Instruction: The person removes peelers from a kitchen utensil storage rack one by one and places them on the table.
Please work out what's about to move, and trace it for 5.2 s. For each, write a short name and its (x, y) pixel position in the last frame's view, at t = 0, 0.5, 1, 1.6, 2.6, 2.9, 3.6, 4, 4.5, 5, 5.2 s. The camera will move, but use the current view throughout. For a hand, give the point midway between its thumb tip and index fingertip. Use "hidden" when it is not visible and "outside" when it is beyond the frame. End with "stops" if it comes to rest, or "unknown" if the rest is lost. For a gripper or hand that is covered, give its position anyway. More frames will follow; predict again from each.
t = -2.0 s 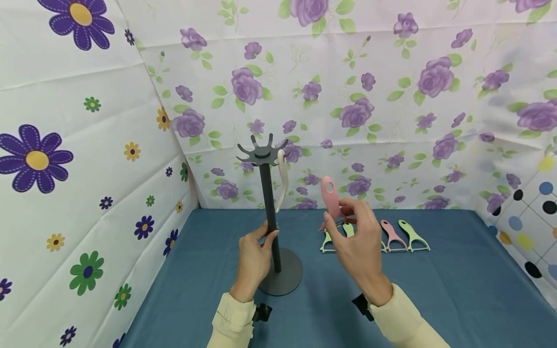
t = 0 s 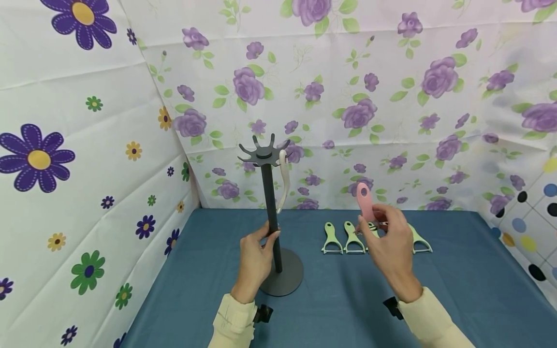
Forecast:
pink peeler: (367, 210) (375, 210) (381, 210) (389, 212) (403, 214) (407, 215) (416, 218) (421, 219) (424, 220) (427, 220) (429, 221)
right hand: (359, 212) (367, 212) (373, 211) (381, 211) (394, 215) (399, 216) (408, 218) (412, 219) (416, 219) (419, 221) (421, 221)

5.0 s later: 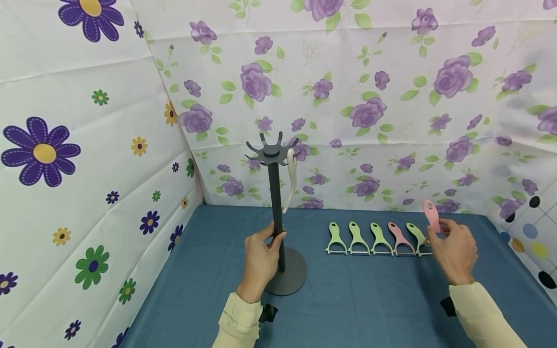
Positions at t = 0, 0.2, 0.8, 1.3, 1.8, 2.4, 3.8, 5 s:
pink peeler: (435, 223) (437, 224) (441, 227) (443, 229) (446, 230) (446, 231) (446, 235) (444, 237)
right hand: (427, 224) (428, 224) (433, 226) (437, 229) (440, 230) (440, 231) (441, 235) (439, 238)

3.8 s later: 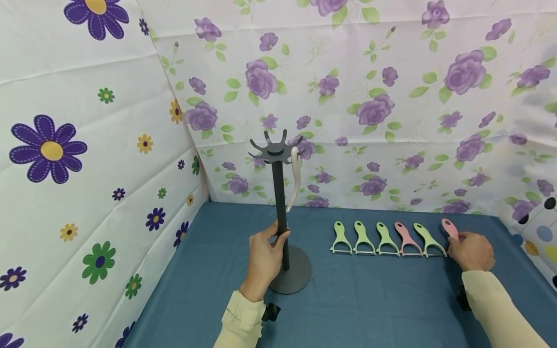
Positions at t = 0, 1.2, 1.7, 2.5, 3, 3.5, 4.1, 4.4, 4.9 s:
right hand: (449, 236) (447, 239) (444, 238) (442, 237) (444, 236) (435, 229) (427, 223) (421, 221) (416, 215)

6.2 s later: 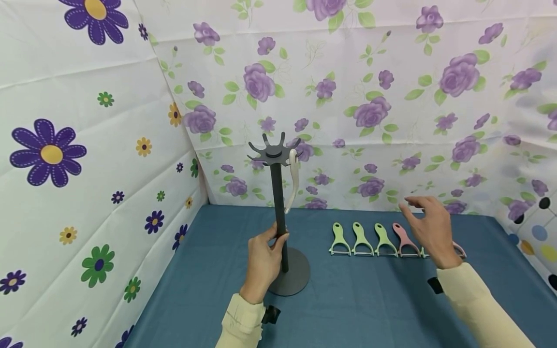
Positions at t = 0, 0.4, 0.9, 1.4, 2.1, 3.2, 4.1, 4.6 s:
right hand: (396, 202) (391, 199) (382, 195) (373, 192) (361, 187) (341, 182) (321, 180) (308, 180)

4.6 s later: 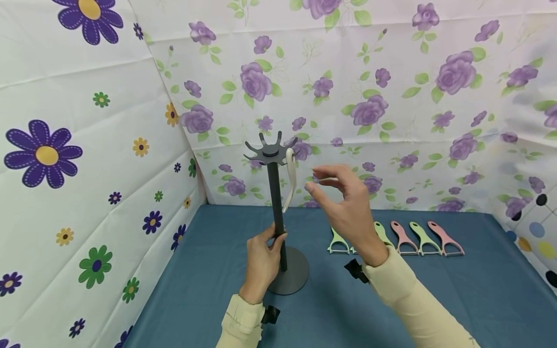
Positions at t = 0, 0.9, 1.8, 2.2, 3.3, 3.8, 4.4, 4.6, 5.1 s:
white peeler: (292, 180) (292, 180) (299, 174) (308, 175) (335, 198) (339, 213) (341, 233) (341, 239) (340, 252)
right hand: (305, 179) (287, 180) (293, 178) (303, 178) (329, 201) (332, 215) (335, 236) (335, 240) (335, 252)

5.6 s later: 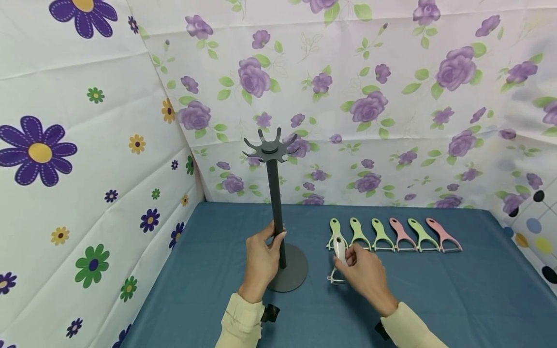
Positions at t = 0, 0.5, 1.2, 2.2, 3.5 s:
white peeler: (340, 259) (340, 265) (341, 272) stops
right hand: (335, 257) (335, 263) (336, 268) (335, 273) (338, 278)

